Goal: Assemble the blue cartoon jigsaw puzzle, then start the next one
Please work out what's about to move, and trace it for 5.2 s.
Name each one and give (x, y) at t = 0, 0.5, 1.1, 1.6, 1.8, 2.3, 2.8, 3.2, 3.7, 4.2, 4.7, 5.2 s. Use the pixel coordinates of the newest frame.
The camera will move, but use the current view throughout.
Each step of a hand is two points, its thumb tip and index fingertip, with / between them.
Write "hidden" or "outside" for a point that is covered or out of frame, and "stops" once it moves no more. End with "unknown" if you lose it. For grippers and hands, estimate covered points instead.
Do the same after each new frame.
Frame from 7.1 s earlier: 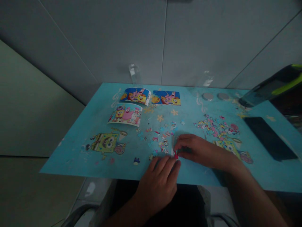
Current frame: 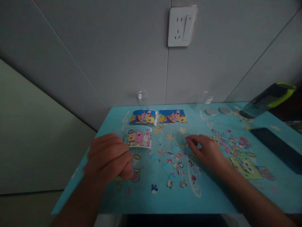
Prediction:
left hand: (133, 158)/(134, 160) (135, 139)/(128, 145) (136, 142)/(129, 147) (137, 140)/(131, 146) (137, 140)/(131, 146) (137, 141)/(131, 146) (131, 128)/(133, 136) (133, 129)/(135, 134) (134, 132)/(136, 133) stops
right hand: (189, 142)/(186, 141) (187, 148)/(184, 145) (187, 146)/(184, 144) (188, 144)/(186, 142) (188, 145)/(186, 143) (186, 146)/(185, 143) (187, 148)/(185, 145) (185, 147)/(183, 145) (184, 147)/(182, 146) stops

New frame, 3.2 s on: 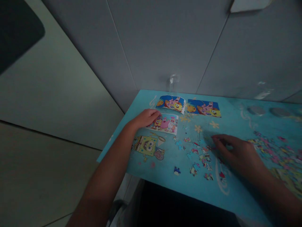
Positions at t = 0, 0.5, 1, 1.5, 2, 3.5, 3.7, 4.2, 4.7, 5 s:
right hand: (216, 142)/(213, 140) (214, 142)/(211, 140) (215, 142)/(211, 140) (215, 141)/(211, 141) (215, 142)/(210, 142) (224, 140)/(222, 145) (225, 138)/(224, 144) stops

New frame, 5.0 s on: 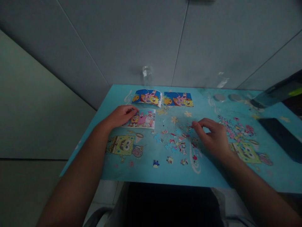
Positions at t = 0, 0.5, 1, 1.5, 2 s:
right hand: (194, 125)/(195, 131) (194, 124)/(196, 130) (194, 124)/(195, 130) (194, 124)/(196, 131) (211, 119)/(205, 113)

